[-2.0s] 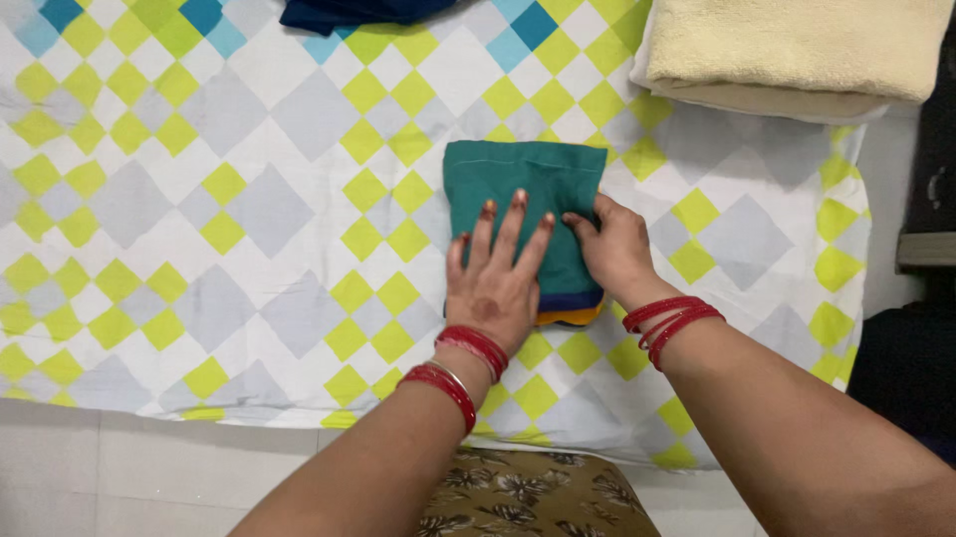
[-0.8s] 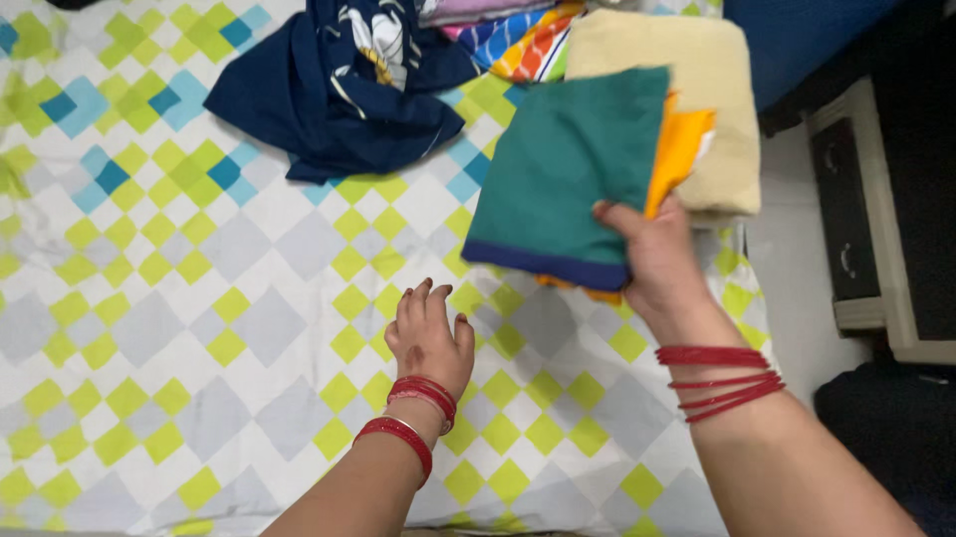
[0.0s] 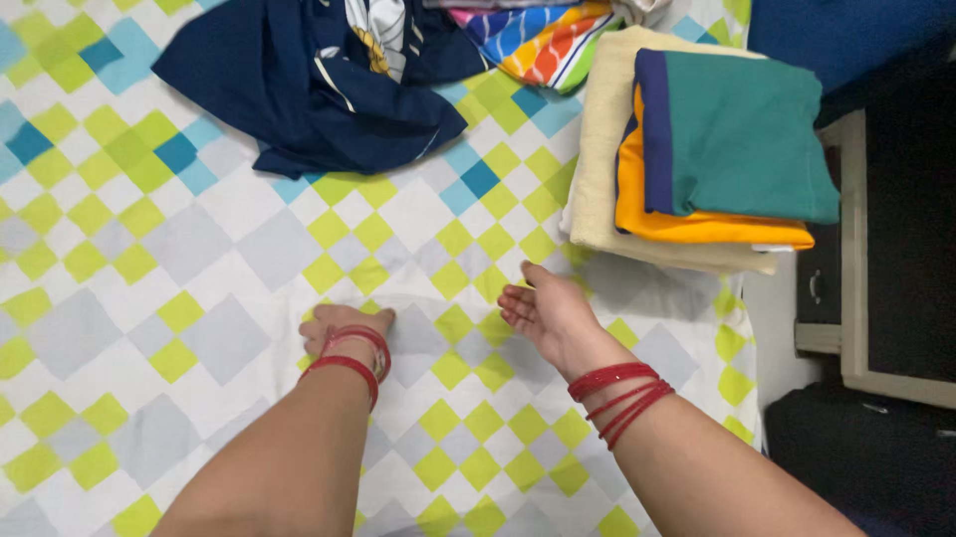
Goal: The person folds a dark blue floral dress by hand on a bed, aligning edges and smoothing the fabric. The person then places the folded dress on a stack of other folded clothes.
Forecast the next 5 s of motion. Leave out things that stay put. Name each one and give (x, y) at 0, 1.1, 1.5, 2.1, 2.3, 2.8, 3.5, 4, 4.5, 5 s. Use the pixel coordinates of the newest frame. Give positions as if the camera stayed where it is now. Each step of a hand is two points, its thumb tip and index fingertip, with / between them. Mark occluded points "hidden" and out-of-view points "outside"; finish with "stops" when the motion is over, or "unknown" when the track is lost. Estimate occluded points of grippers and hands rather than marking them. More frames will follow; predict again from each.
dark blue floral dress: (317, 87) (317, 87) (284, 106) (306, 56) (311, 134) hidden hidden hidden hidden hidden
left hand: (394, 311)/(320, 318) (422, 314)/(298, 366) (431, 322)/(310, 373) (329, 272)/(301, 294) (314, 231)/(345, 244) (71, 304)/(144, 304) outside (226, 341)/(294, 349) outside outside
right hand: (525, 263)/(517, 277) (464, 57)/(446, 78) (347, 120)/(411, 130) (387, 198)/(395, 194) (387, 358)/(377, 344) outside outside outside outside outside

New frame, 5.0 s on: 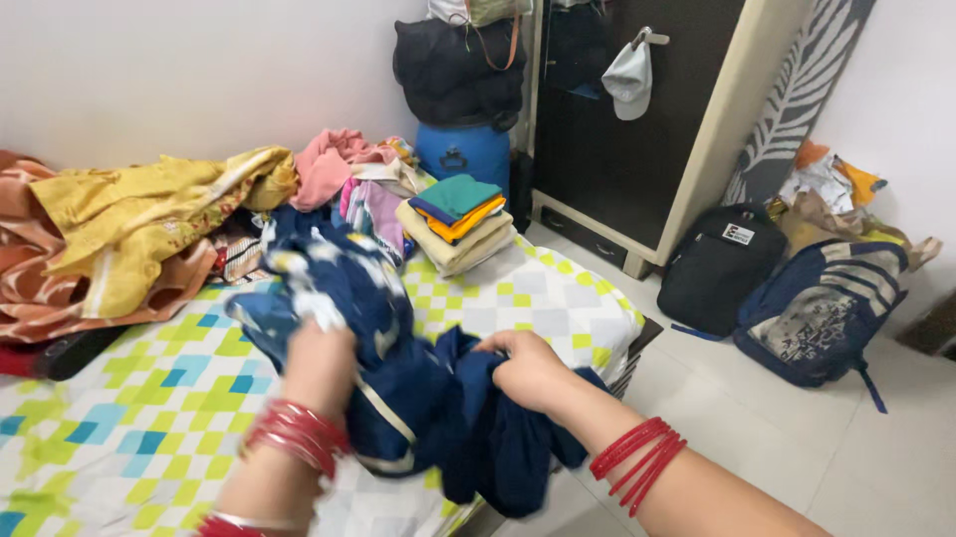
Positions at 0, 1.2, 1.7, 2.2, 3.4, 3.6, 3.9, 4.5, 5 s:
dark blue floral dress: (406, 380) (463, 388) (468, 372) (611, 381) (806, 439) (830, 453) (894, 472) (848, 533) outside
left hand: (341, 322)/(349, 316) (372, 276)/(388, 283) (605, 389)/(622, 382) (462, 390)/(451, 323) (599, 423)/(605, 421) (604, 450)/(584, 383) outside/(709, 518) (638, 345)/(651, 337) (801, 471)/(814, 444)
right hand: (495, 377)/(473, 352) (592, 454)/(567, 431) (575, 418)/(580, 343) (770, 350)/(747, 327) outside outside outside outside (766, 498)/(785, 470)

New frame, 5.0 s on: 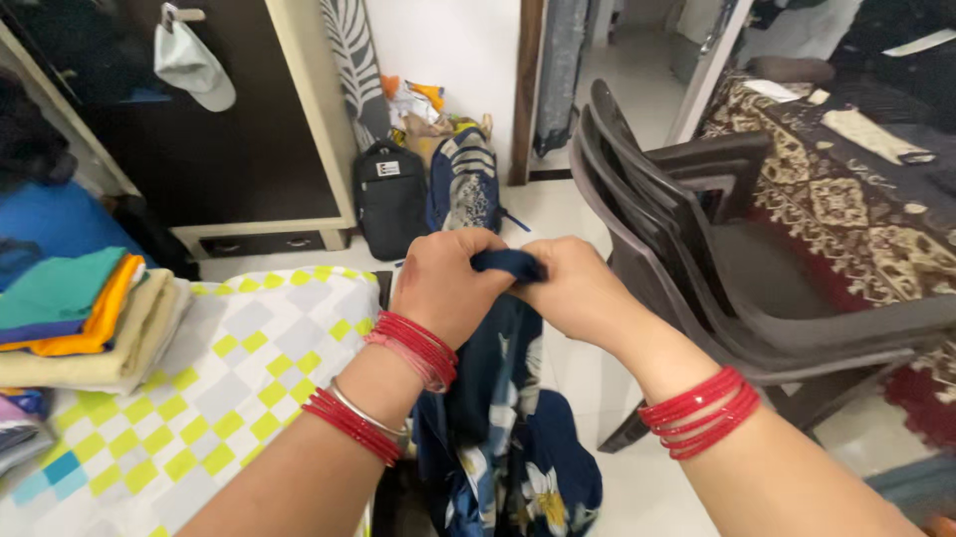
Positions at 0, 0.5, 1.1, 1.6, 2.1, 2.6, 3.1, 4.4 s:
dark blue floral dress: (493, 410) (525, 432) outside outside outside (633, 496) outside (527, 475)
left hand: (505, 267)/(501, 246) (363, 369)/(372, 353) (607, 463)/(610, 430) (613, 356)/(674, 324) (511, 361)/(520, 335) (345, 333)/(341, 317) (548, 420)/(552, 392) (504, 351)/(482, 284)
right hand: (506, 299)/(505, 275) (734, 286)/(713, 245) (709, 435)/(707, 430) outside/(944, 436) (924, 458)/(882, 417) outside (564, 457)/(583, 398) (637, 338)/(634, 334)

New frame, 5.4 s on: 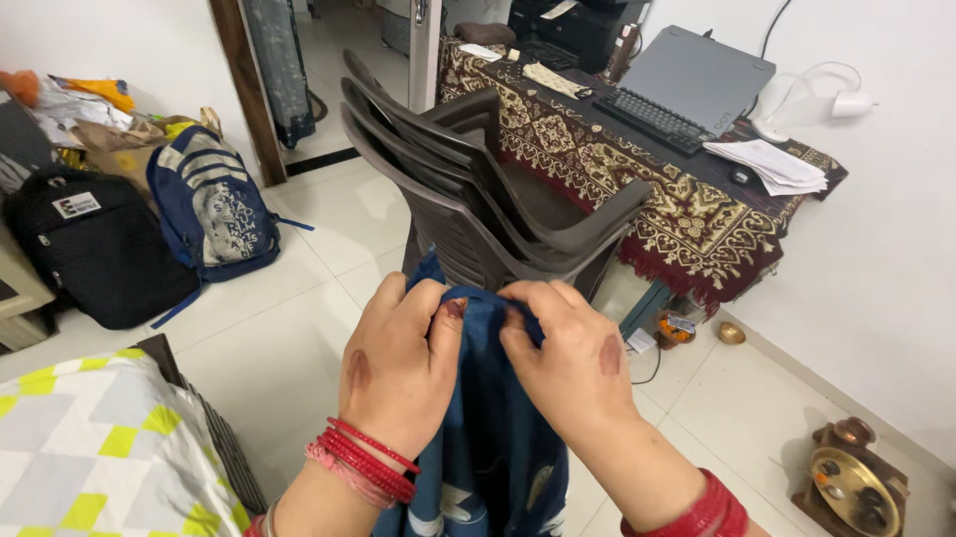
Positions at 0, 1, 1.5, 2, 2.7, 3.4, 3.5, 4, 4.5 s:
dark blue floral dress: (481, 425) (474, 415) (424, 371) (474, 418) (423, 377) (474, 396) (464, 388) (437, 388) (446, 430)
left hand: (453, 300)/(439, 314) (473, 305)/(462, 274) (177, 253)/(174, 232) (466, 354)/(418, 259) (160, 269)/(148, 254) (411, 293)/(406, 281) (383, 286)/(377, 279) (301, 273)/(293, 271) (296, 282)/(302, 291)
right hand: (509, 321)/(511, 299) (494, 297)/(485, 279) (620, 341)/(617, 316) (548, 282)/(531, 254) (654, 322)/(651, 298) (562, 316)/(555, 291) (596, 312)/(589, 288) (645, 300)/(637, 280) (653, 273)/(645, 270)

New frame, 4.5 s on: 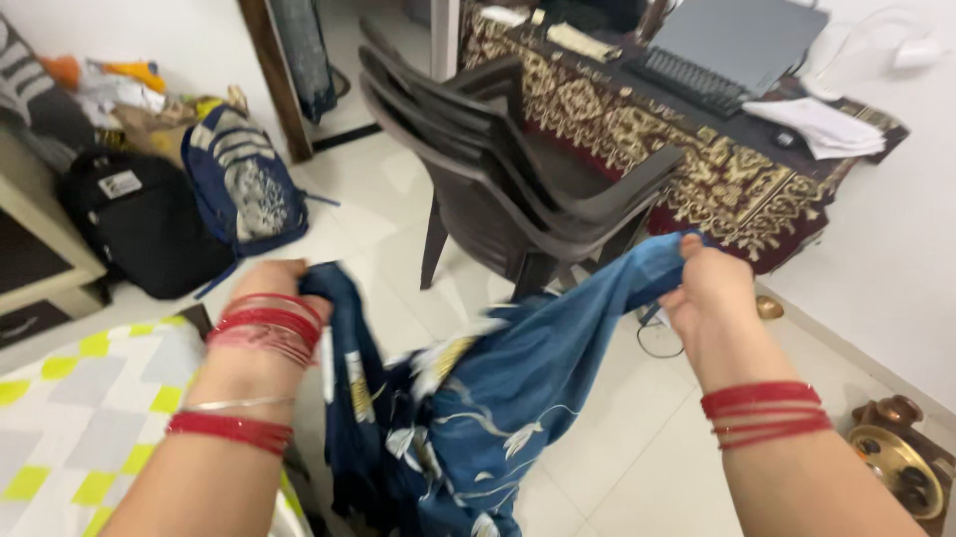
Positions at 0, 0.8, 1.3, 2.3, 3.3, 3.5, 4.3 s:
dark blue floral dress: (463, 403) (479, 422) (485, 427) (503, 430) (506, 442) (508, 446) (532, 406)
left hand: (311, 256)/(318, 266) (453, 303)/(455, 306) (473, 310)/(476, 314) (492, 299)/(490, 298) (492, 305)/(488, 293) (497, 307)/(497, 301) (461, 448)/(450, 425)
right hand: (680, 242)/(671, 239) (511, 304)/(511, 296) (514, 294)/(511, 307) (514, 288)/(509, 279) (508, 293)/(498, 288) (506, 286)/(492, 296) (687, 193)/(680, 225)

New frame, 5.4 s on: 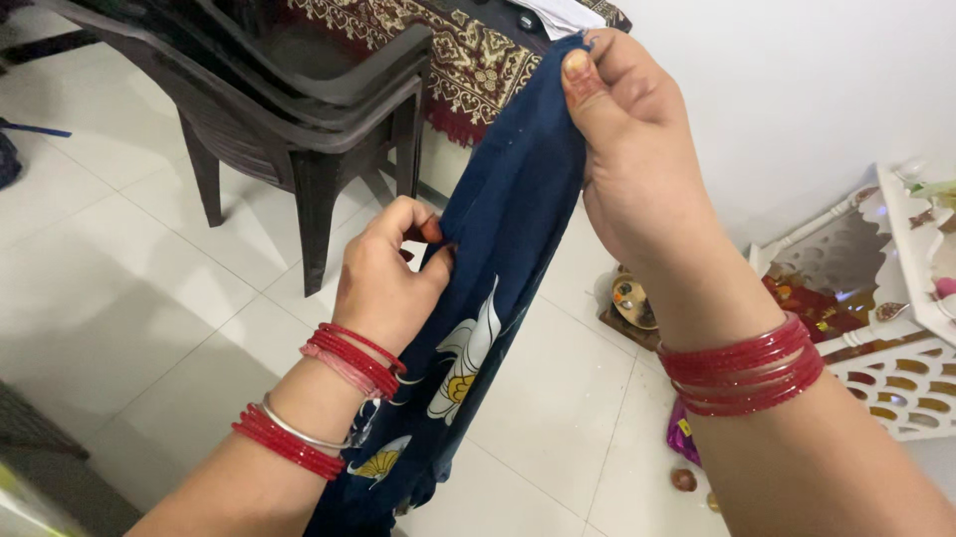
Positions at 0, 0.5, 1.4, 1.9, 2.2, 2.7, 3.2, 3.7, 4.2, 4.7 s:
dark blue floral dress: (471, 306) (478, 306) (471, 313) (462, 303) (472, 294) (421, 303) (440, 342) (441, 326) (447, 315) (463, 298)
left hand: (440, 255)/(433, 241) (462, 269)/(495, 237) (489, 210)/(495, 203) (402, 264)/(411, 295) (334, 397)/(310, 394) (228, 410)/(217, 393) (478, 207)/(476, 136) (411, 238)/(404, 223) (416, 338)/(436, 308) (431, 311)/(422, 321)
right hand: (577, 60)/(550, 65) (601, 76)/(574, 75) (545, 102)/(529, 106) (582, 68)/(563, 75) outside/(662, 11) (652, 15)/(635, 19) (529, 91)/(508, 92) (561, 84)/(539, 88) (569, 45)/(553, 52) (575, 47)/(553, 53)

